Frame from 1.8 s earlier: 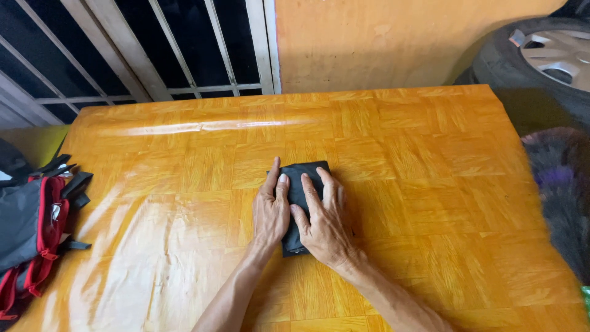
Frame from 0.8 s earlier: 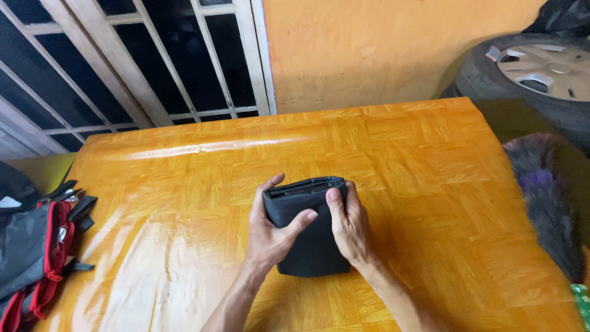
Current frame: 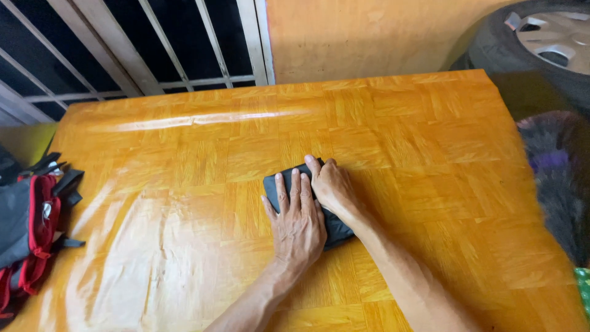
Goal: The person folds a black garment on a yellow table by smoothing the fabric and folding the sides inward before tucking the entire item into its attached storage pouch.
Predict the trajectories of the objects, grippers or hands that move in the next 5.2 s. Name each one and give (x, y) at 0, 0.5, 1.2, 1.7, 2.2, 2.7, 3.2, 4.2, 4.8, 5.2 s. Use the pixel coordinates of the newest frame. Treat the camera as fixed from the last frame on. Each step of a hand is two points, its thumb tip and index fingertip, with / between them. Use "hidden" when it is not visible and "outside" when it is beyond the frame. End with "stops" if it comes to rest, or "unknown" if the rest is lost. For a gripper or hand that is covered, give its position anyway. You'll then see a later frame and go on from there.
folded black garment: (309, 205) (311, 219) (301, 190) (305, 196) (308, 197) (304, 194) (311, 201) (296, 191) (304, 198) (303, 207)
left hand: (316, 205)/(305, 176) (276, 167)/(305, 160) (298, 194)/(274, 186) (319, 212)/(286, 193) (319, 205)/(282, 207) (313, 199)/(273, 204) (324, 215)/(300, 179) (306, 204)/(273, 180) (275, 191)/(264, 162) (274, 172)/(272, 182)
right hand: (310, 155)/(324, 172) (341, 155)/(316, 163) (331, 207)/(312, 154) (296, 217)/(306, 181) (278, 217)/(314, 176) (284, 202)/(310, 191) (282, 212)/(307, 173) (321, 190)/(346, 170) (318, 170)/(334, 138) (320, 156)/(321, 146)

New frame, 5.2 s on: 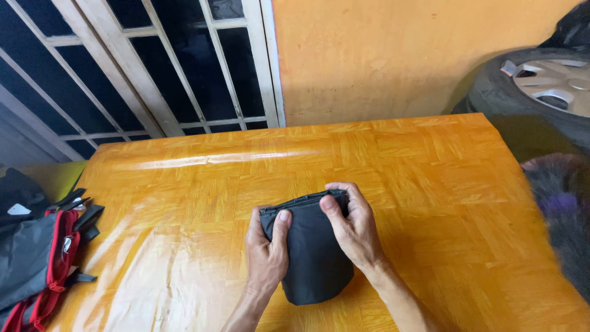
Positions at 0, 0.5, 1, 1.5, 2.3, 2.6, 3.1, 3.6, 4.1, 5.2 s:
folded black garment: (310, 248) (300, 253) (298, 252) (301, 248) (286, 226) (301, 219) (307, 237) (319, 243) (316, 241) (207, 263)
left hand: (283, 213)/(280, 222) (287, 208)/(289, 204) (285, 205)/(290, 205) (282, 204)/(285, 203) (265, 201)/(260, 188) (296, 229)/(292, 190) (321, 234)/(278, 204) (315, 226)/(294, 197) (333, 251)/(310, 214) (209, 272)/(180, 245)
right hand: (326, 198)/(327, 189) (296, 224)/(306, 202) (292, 235)/(304, 209) (280, 270)/(288, 220) (270, 277)/(291, 220) (291, 240)/(313, 201) (323, 200)/(326, 203) (320, 192)/(333, 209) (312, 194)/(331, 209) (197, 222)/(224, 218)

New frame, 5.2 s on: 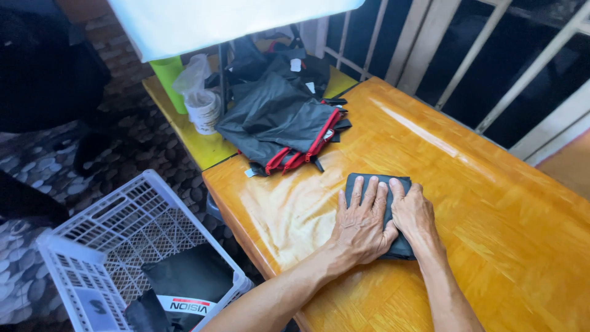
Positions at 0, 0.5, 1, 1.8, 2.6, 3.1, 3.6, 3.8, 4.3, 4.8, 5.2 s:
folded black garment: (380, 216) (342, 196) (356, 211) outside outside outside outside outside outside outside outside
black pouch with red zipper: (284, 113) (254, 99) (318, 128) (569, 256) (577, 270) (548, 254) (578, 277) (584, 283) (586, 256) outside outside
left hand: (392, 228)/(383, 187) (307, 142)/(293, 131) (333, 154)/(327, 161) (529, 292)/(519, 287) (552, 331)/(543, 315) (519, 316)/(523, 305) (579, 325)/(571, 312) (581, 316)/(574, 314) outside/(588, 327) (586, 287)/(576, 255) (546, 278)/(552, 254)
right hand: (395, 179)/(409, 192) (356, 158)/(375, 170) (364, 171)/(381, 184) outside outside outside (584, 325)/outside outside (561, 314)/(589, 324) outside outside

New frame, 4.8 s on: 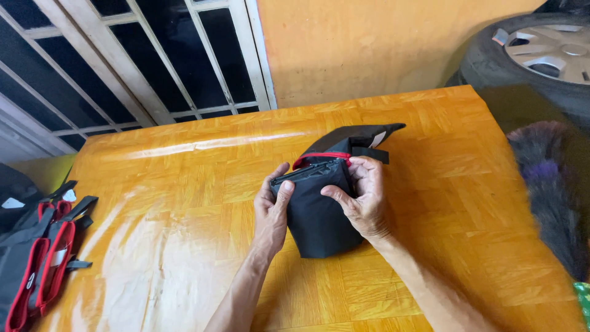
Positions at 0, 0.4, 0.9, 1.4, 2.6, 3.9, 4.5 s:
folded black garment: (319, 209) (321, 230) (324, 232) (328, 230) (329, 232) (335, 224) (335, 223)
black pouch with red zipper: (343, 145) (319, 157) (300, 162) (296, 158) stops
left hand: (289, 182)/(283, 165) (286, 190)/(281, 172) (282, 194)/(282, 191) (283, 189)/(282, 187) (287, 184)/(285, 184) (285, 210)/(291, 196) (290, 202)/(288, 196)
right hand: (318, 187)/(349, 158) (311, 198)/(330, 167) (312, 199)/(328, 171) (317, 193)/(330, 171) (314, 198)/(327, 175) (330, 184)/(337, 169) (329, 183)/(336, 169)

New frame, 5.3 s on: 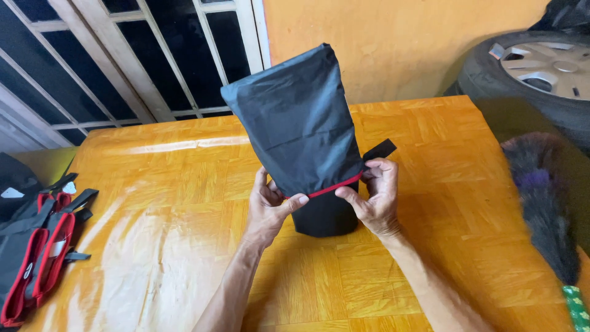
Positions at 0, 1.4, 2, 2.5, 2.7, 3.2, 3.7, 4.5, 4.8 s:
black pouch with red zipper: (297, 124) (326, 194) (323, 199) (322, 195) (318, 186) (313, 176) (315, 178) (318, 175) (341, 193)
left hand: (310, 198)/(282, 159) (316, 241)/(311, 221) (324, 221)/(314, 199) (325, 215)/(315, 199) (317, 199)/(280, 167) (309, 205)/(278, 168) (295, 201)/(283, 205) (291, 194)/(288, 201) (346, 232)/(362, 230)
right hand: (339, 192)/(370, 164) (343, 232)/(337, 197) (332, 219)/(341, 187) (330, 210)/(341, 178) (332, 188)/(364, 157) (328, 203)/(340, 179) (344, 204)/(356, 204) (354, 171)/(345, 176) (370, 161)/(382, 188)

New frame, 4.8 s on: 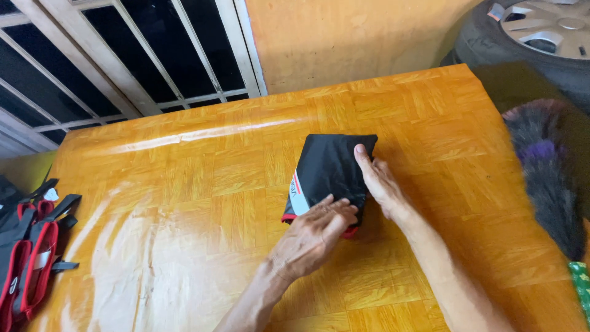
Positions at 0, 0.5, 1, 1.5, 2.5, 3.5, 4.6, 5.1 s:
black pouch with red zipper: (330, 183) (339, 185) (329, 182) (319, 208) (317, 209) (307, 205) (312, 202) (328, 185)
left hand: (336, 225)/(353, 221) (330, 207)/(328, 198) (298, 165)/(287, 165) (294, 174)/(290, 164) (287, 166)/(287, 170) (307, 187)/(305, 165) (290, 174)/(270, 159) (302, 221)/(300, 171)
right hand: (359, 146)/(374, 173) (319, 178)/(321, 154) (316, 177)/(317, 147) (296, 200)/(331, 141) (300, 191)/(344, 138) (291, 206)/(304, 171) (319, 250)/(302, 183) (310, 214)/(304, 189)

